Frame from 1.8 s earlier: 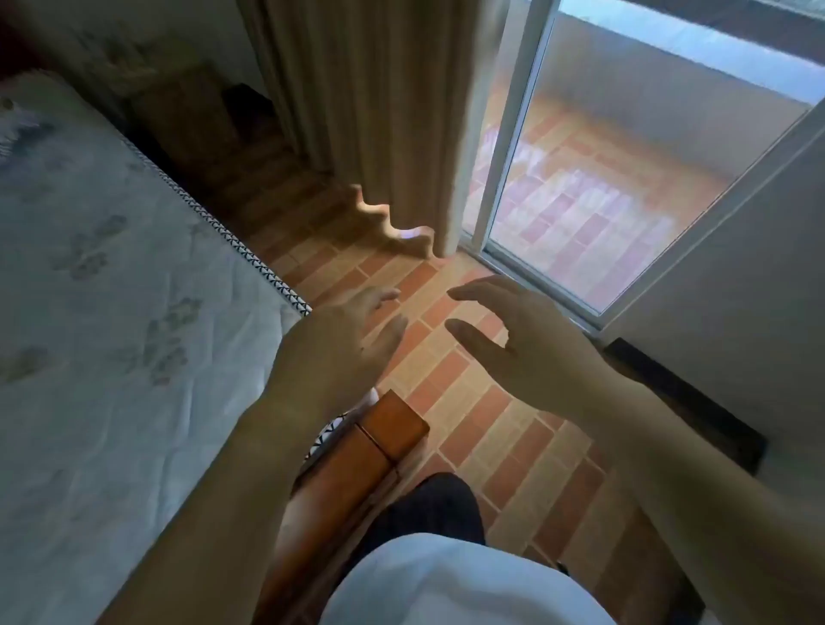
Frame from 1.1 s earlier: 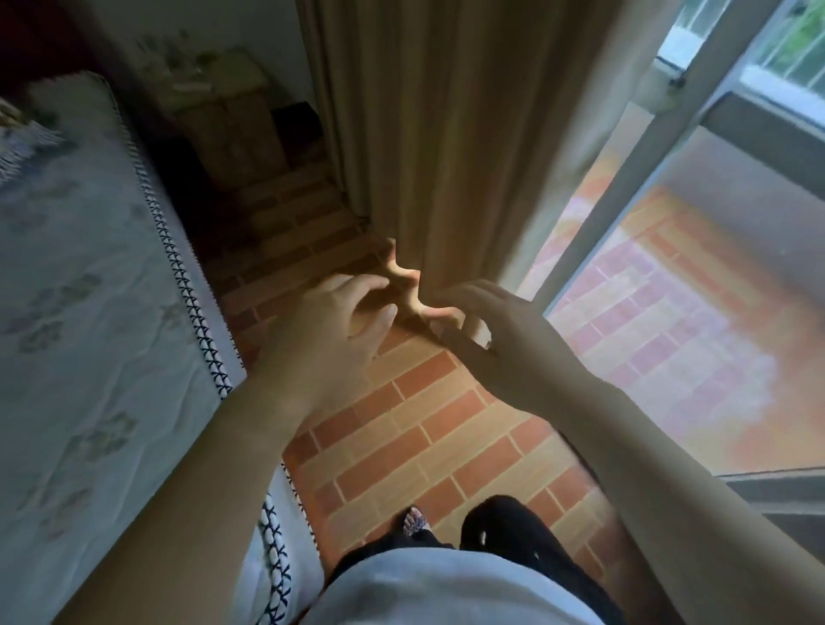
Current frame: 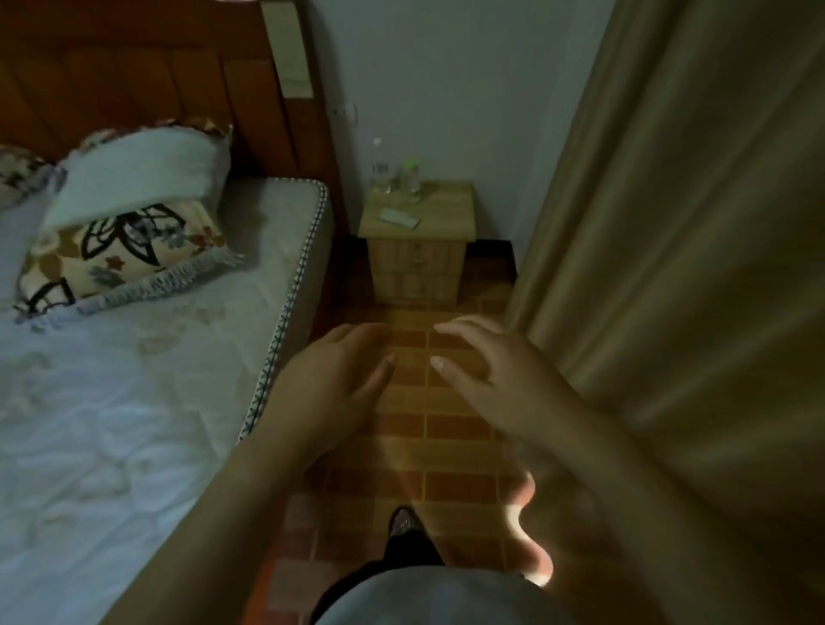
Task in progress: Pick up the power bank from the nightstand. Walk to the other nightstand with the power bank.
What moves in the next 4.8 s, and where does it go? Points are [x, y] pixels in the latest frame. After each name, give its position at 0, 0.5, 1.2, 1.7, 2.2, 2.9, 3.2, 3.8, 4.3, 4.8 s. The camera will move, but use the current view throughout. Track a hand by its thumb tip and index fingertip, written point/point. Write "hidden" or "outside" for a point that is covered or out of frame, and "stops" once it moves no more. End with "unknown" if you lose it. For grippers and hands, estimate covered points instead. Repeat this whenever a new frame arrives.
pale green power bank: [400, 218] [400, 218] [400, 218] [400, 218] [391, 218] [396, 204] [404, 161] [375, 99] [307, 159] [232, 358]
left hand: [396, 357]/[392, 324] [404, 168]/[403, 154] [376, 132]/[372, 126] [374, 181]/[370, 177] [373, 224]/[368, 213] [373, 199]/[363, 194] [377, 152]/[366, 151] [348, 96]/[333, 91] [282, 173]/[251, 170] [209, 413]/[152, 450]
right hand: [434, 356]/[429, 322] [434, 164]/[430, 158] [393, 118]/[388, 114] [386, 174]/[383, 166] [383, 219]/[379, 207] [387, 202]/[382, 190] [393, 159]/[389, 144] [363, 105]/[349, 81] [292, 176]/[256, 146] [222, 391]/[128, 393]

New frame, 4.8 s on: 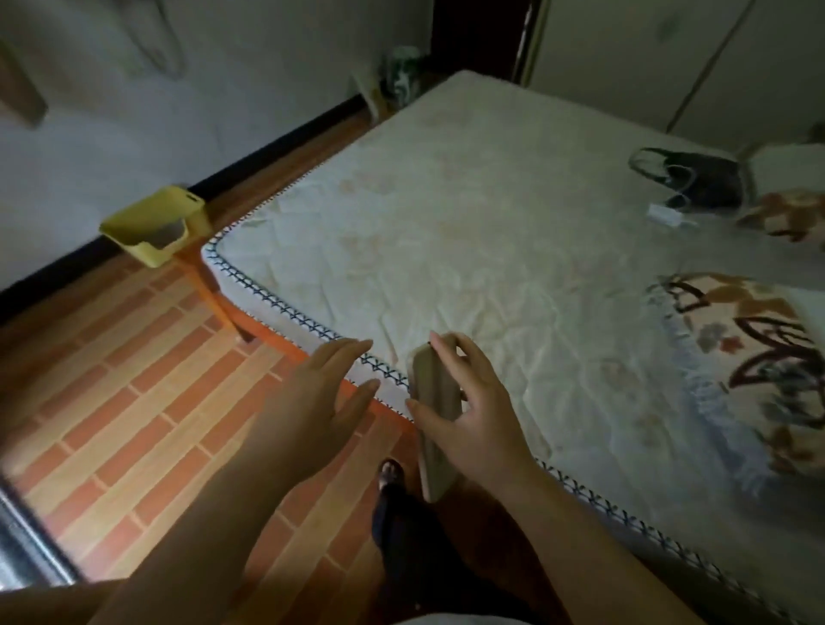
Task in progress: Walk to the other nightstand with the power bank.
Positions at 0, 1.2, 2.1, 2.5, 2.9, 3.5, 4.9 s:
pale green power bank: [437, 419] [20, 112] outside outside outside outside outside
left hand: [379, 384]/[374, 340] outside outside outside outside outside outside
right hand: [403, 401]/[428, 328] outside outside outside outside outside outside

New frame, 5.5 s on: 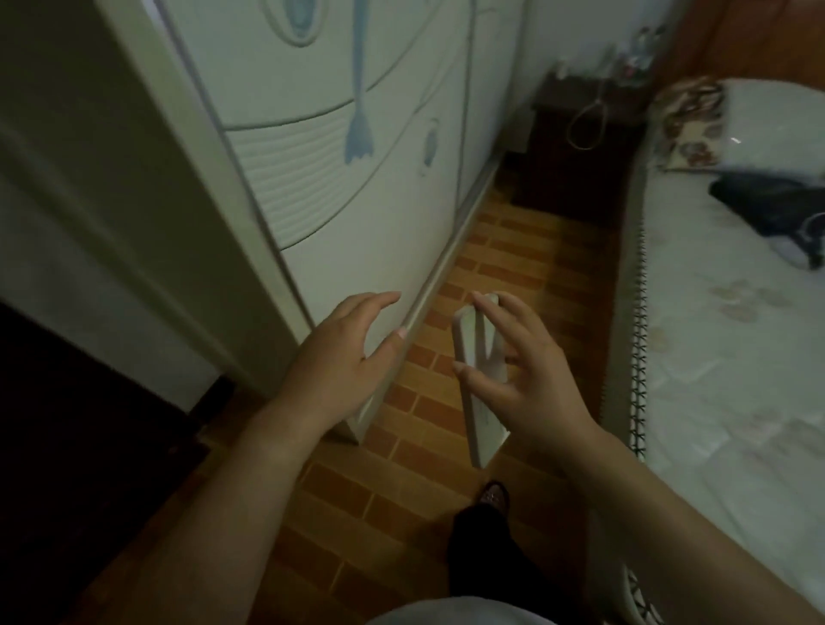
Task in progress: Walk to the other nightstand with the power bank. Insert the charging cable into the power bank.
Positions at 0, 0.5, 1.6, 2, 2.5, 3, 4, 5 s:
pale green power bank: [481, 384] [630, 180] [670, 36] [700, 7] outside [668, 5] [638, 76] [623, 104]
left hand: [406, 327]/[404, 287] [585, 143]/[582, 126] [650, 17]/[655, 12] outside outside [635, 14]/[635, 13] [609, 77]/[604, 76] [605, 100]/[594, 99]
right hand: [456, 366]/[475, 288] [612, 167]/[638, 118] [662, 31]/[688, 3] [692, 2]/outside outside [658, 6]/outside [628, 74]/[630, 67] [614, 107]/[618, 97]

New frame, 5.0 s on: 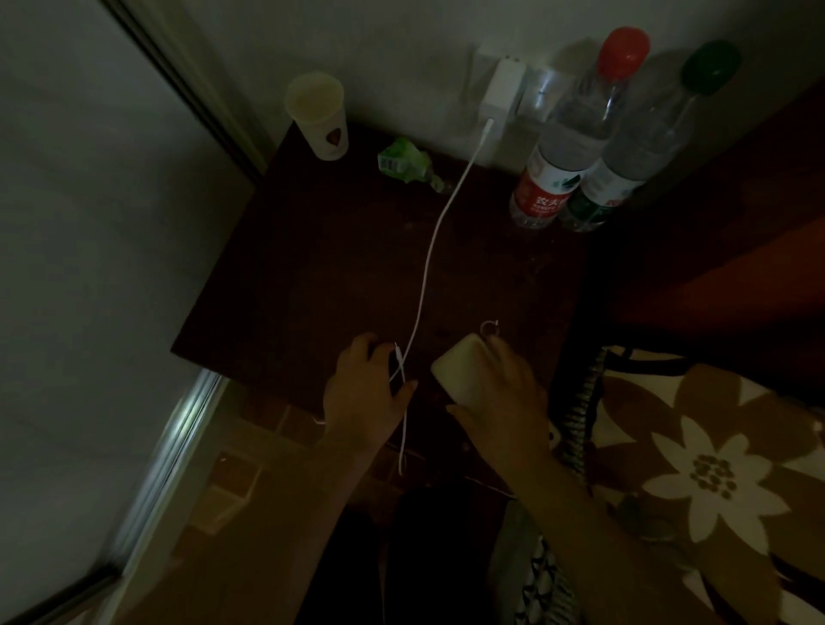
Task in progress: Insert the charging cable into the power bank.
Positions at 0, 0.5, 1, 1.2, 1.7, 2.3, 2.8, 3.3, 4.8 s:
pale green power bank: [483, 390] [485, 392] [484, 395] [484, 405] [551, 434] hidden hidden hidden hidden
white charging cable: [405, 361] [409, 354] [405, 350] [405, 351] [313, 460] hidden hidden hidden hidden
left hand: [415, 377]/[392, 338] [392, 379]/[410, 350] [395, 374]/[408, 343] [394, 372]/[407, 342] [361, 334]/[382, 284] unknown
right hand: [446, 402]/[479, 337] [454, 404]/[493, 342] [445, 399]/[477, 333] [444, 403]/[489, 330] [457, 420]/[591, 235] unknown

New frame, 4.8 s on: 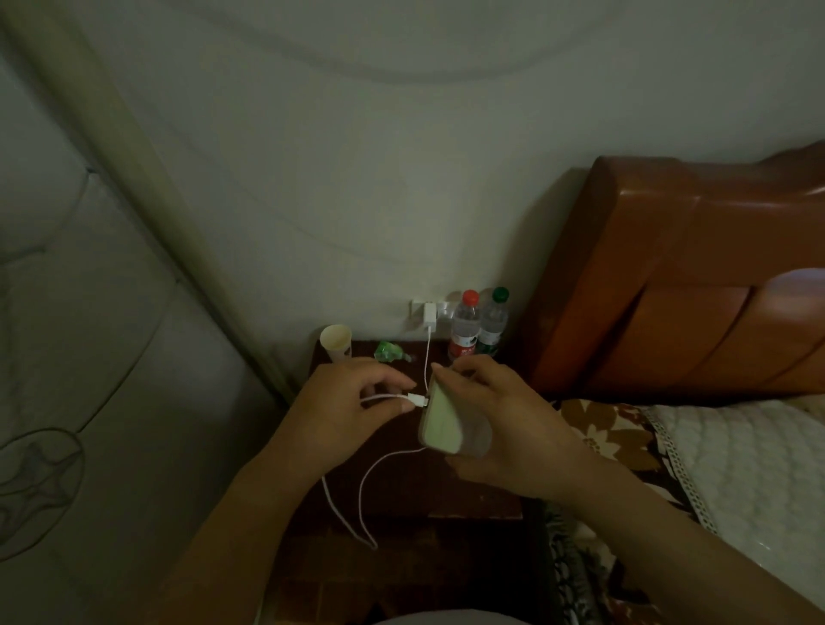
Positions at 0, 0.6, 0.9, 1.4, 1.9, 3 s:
pale green power bank: [455, 419] [432, 434] [428, 444] [435, 432] [482, 402] [466, 419]
white charging cable: [366, 474] [365, 490] [335, 495] [357, 468] [388, 427] [422, 444]
left hand: [413, 402]/[418, 385] [395, 419]/[400, 407] [393, 427]/[397, 418] [401, 411]/[408, 402] [420, 375]/[426, 366] [422, 419]/[412, 398]
right hand: [443, 457]/[432, 358] [422, 468]/[405, 378] [415, 470]/[405, 389] [422, 462]/[420, 376] [472, 427]/[471, 358] [448, 430]/[449, 393]

